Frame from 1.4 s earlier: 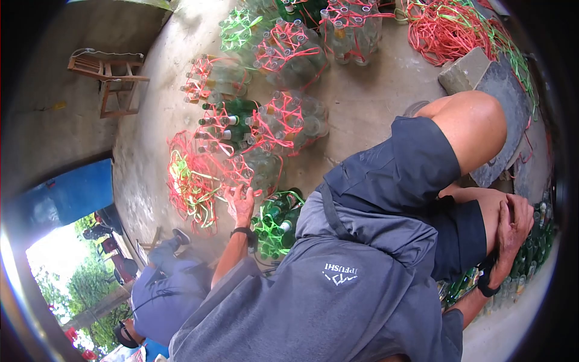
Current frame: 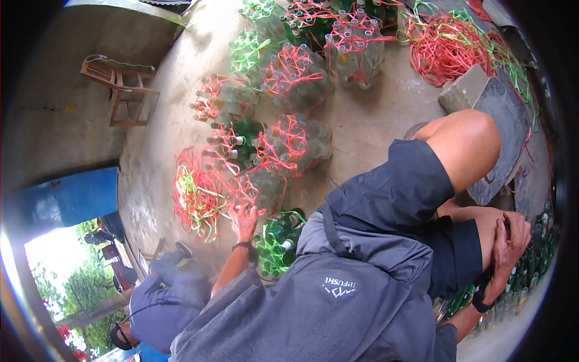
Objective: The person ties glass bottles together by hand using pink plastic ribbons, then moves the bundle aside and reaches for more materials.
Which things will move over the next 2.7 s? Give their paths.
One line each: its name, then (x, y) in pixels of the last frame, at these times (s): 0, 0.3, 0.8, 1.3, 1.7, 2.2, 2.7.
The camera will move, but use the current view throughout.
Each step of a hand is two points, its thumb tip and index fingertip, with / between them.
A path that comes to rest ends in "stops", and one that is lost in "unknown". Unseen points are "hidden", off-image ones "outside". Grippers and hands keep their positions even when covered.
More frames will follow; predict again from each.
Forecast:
left hand: (255, 208)/(248, 203) (255, 208)/(247, 203) (255, 208)/(248, 204) (253, 208)/(246, 205) (252, 193)/(245, 191) (299, 137)/(282, 123) (308, 139)/(290, 125)

